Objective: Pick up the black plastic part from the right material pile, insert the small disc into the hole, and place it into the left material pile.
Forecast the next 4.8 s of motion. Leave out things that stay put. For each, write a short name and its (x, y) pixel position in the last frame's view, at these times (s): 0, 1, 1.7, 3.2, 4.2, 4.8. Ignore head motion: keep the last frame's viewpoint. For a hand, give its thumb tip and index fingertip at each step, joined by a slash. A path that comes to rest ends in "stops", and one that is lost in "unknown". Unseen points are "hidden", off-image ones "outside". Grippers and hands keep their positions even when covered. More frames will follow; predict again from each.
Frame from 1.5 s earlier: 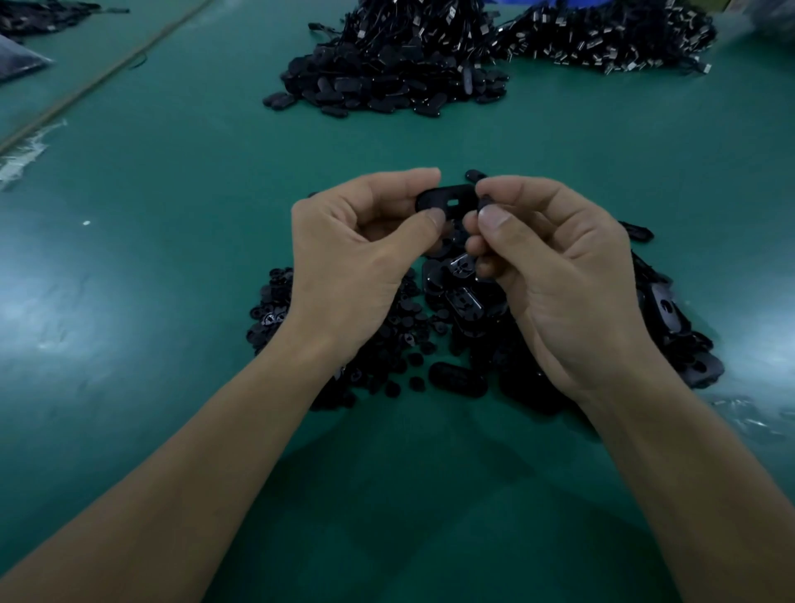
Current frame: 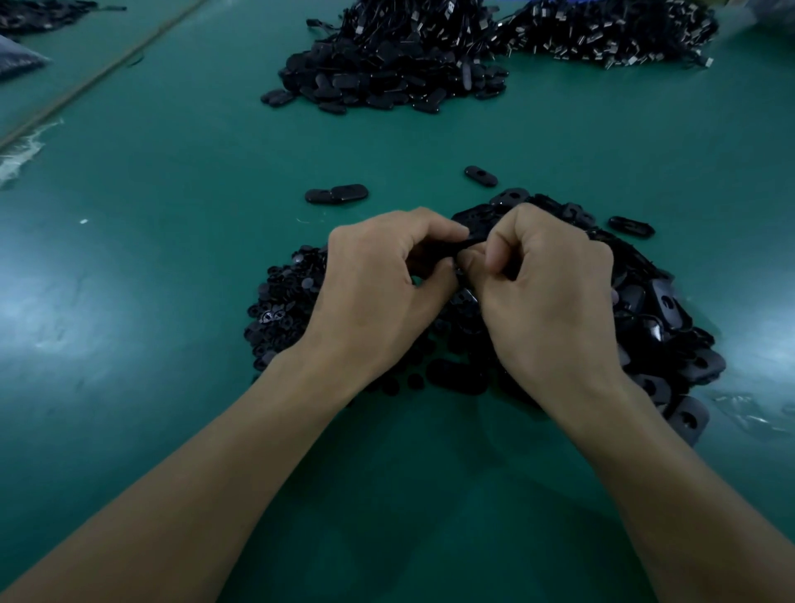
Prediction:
black oval plastic part: (452, 247) (451, 238) (453, 238) (337, 193) hidden hidden
black oval plastic part: hidden hidden hidden (480, 292) (456, 220) (452, 223)
left hand: (442, 260)/(462, 227) (446, 248)/(459, 228) (457, 245)/(452, 218) (340, 187)/(341, 171) (431, 224)/(440, 224) (441, 238)/(441, 213)
right hand: (478, 259)/(492, 275) (463, 244)/(460, 218) (461, 246)/(462, 229) (453, 282)/(466, 280) (470, 219)/(472, 192) (476, 215)/(479, 207)

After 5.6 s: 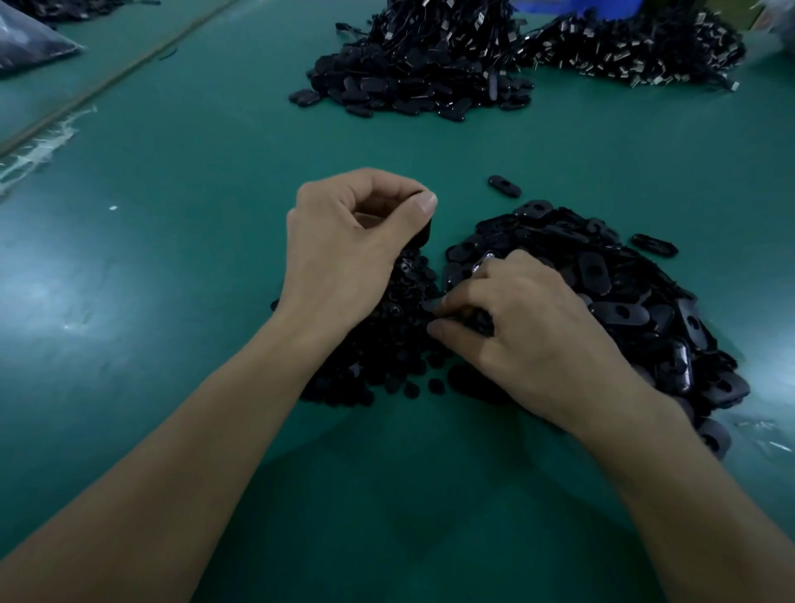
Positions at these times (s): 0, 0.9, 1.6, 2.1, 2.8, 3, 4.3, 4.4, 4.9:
black oval plastic part: (420, 226) (442, 225) (471, 242) (482, 242) (478, 261) (474, 256) (479, 253) (478, 256) (469, 262)
small black disc: (431, 307) (454, 271) hidden hidden hidden hidden hidden hidden hidden
left hand: (430, 198)/(429, 200) (427, 221)/(421, 210) (456, 240)/(467, 222) (466, 254)/(480, 230) (468, 266)/(486, 244) (466, 262)/(483, 244) (472, 258)/(478, 231) (472, 259)/(482, 234) (471, 265)/(476, 249)
right hand: (427, 321)/(431, 303) (456, 268)/(462, 276) (479, 243)/(481, 231) (483, 249)/(505, 235) (482, 260)/(520, 252) (478, 257)/(526, 253) (478, 256)/(490, 240) (479, 259)/(492, 243) (479, 263)/(487, 252)

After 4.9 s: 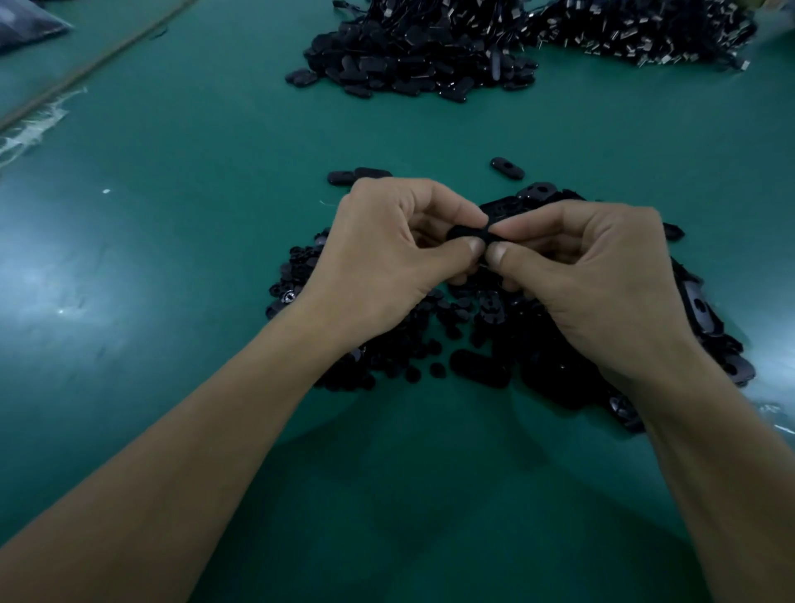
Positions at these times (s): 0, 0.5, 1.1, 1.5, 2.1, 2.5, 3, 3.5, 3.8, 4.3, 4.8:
black oval plastic part: (475, 237) (380, 185) (368, 168) stops
black oval plastic part: (479, 368) (479, 368) (466, 322) (451, 219) (446, 203) (450, 206) (431, 192) (412, 172) (414, 187) (427, 202) (452, 218)
small black disc: hidden hidden hidden hidden hidden hidden hidden hidden (435, 299) (444, 253) hidden
left hand: (474, 247)/(480, 230) (375, 183)/(375, 170) (360, 140)/(362, 140) (380, 147)/(376, 187) (421, 173)/(430, 201) (430, 200)/(444, 196) (405, 186)/(422, 180) (389, 168)/(402, 168) (394, 179)/(407, 165) (409, 194)/(419, 177) (437, 216)/(446, 195)
right hand: (482, 244)/(491, 232) (442, 337)/(474, 323) (433, 330)/(461, 330) (435, 203)/(428, 210) (472, 200)/(466, 182) (471, 203)/(472, 184) (467, 223)/(471, 219) (426, 291)/(436, 293) (426, 298)/(435, 297) (448, 251)/(437, 250) (467, 224)/(471, 206)

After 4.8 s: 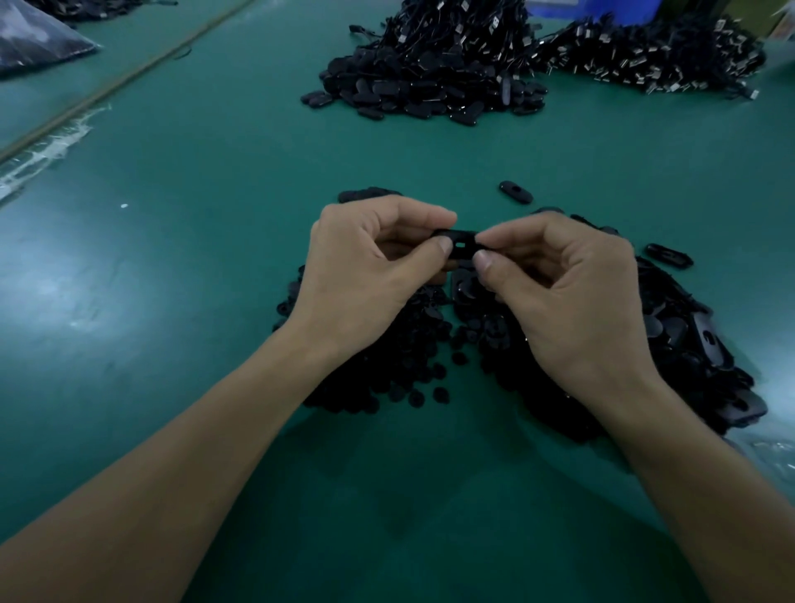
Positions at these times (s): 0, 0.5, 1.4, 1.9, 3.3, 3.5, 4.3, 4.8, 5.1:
black oval plastic part: (460, 245) (464, 246) (457, 257) (450, 250) (468, 258) (469, 253) (381, 185) (374, 201) hidden
black oval plastic part: hidden hidden hidden hidden hidden hidden (499, 273) (509, 271) (496, 240)
left hand: (445, 242)/(455, 223) (461, 256)/(472, 231) (458, 263)/(480, 238) (462, 256)/(471, 236) (465, 268)/(468, 242) (466, 263)/(472, 234) (373, 188)/(377, 163) (382, 189)/(368, 174) (450, 204)/(458, 204)
right hand: (474, 251)/(479, 235) (473, 256)/(480, 246) (473, 264)/(470, 257) (476, 260)/(465, 237) (473, 267)/(482, 252) (475, 260)/(482, 251) (485, 279)/(495, 241) (507, 264)/(499, 248) (489, 246)/(498, 214)

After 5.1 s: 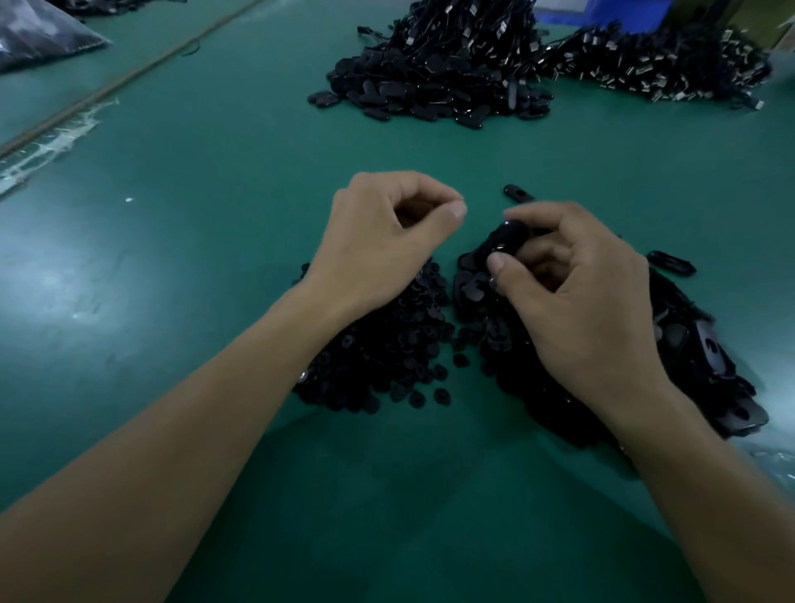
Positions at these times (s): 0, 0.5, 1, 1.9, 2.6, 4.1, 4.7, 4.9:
black oval plastic part: (501, 242) (501, 235) (444, 211) (452, 224) (464, 246) (478, 251) (481, 244) (484, 241)
small black disc: hidden hidden (439, 313) (435, 305) (466, 263) hidden hidden hidden
left hand: (456, 206)/(463, 206) (475, 233)/(485, 229) (423, 205)/(441, 203) (431, 217)/(444, 207) (448, 234)/(462, 225) (484, 260)/(491, 239) (481, 256)/(478, 215) (477, 253)/(468, 219)
right hand: (493, 249)/(504, 217) (522, 225)/(526, 213) (450, 308)/(454, 301) (438, 308)/(456, 316) (485, 262)/(471, 250) (499, 255)/(519, 285) (494, 249)/(483, 225) (486, 245)/(495, 237)

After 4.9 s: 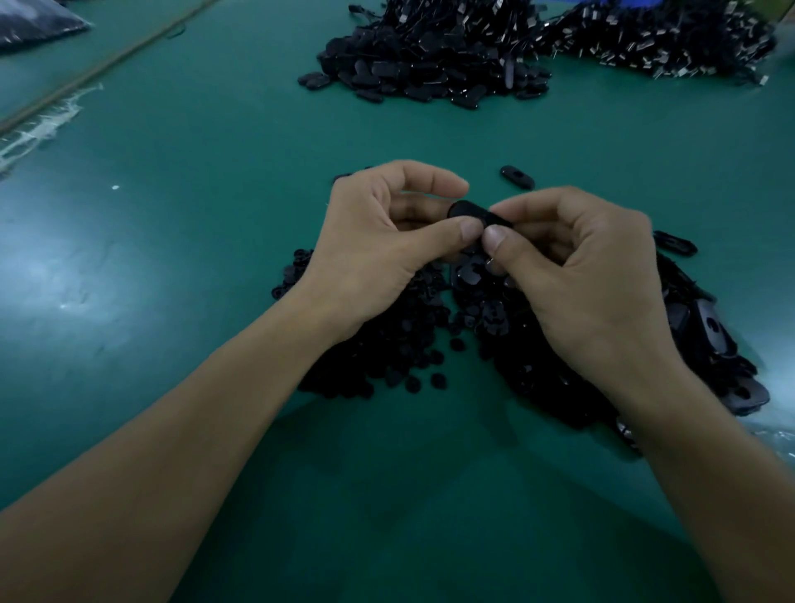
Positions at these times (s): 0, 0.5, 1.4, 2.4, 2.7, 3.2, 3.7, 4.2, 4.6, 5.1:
black oval plastic part: (479, 219) (480, 223) (386, 175) (376, 167) hidden hidden hidden hidden hidden hidden
black oval plastic part: hidden hidden hidden (489, 207) (483, 212) (437, 183) (462, 201) (436, 189) stops
left hand: (473, 233)/(463, 198) (474, 237)/(469, 209) (382, 181)/(375, 160) (473, 216)/(480, 203) (463, 206)/(472, 198) (417, 177)/(422, 182) (440, 201)/(453, 184) (421, 188)/(432, 172) stops
right hand: (482, 225)/(490, 215) (482, 228)/(493, 217) (484, 244)/(477, 192) (523, 195)/(516, 167) (513, 201)/(508, 186) (422, 303)/(428, 276) (467, 233)/(495, 172) (407, 321)/(405, 292) (418, 302)/(410, 293) (434, 282)/(416, 280)

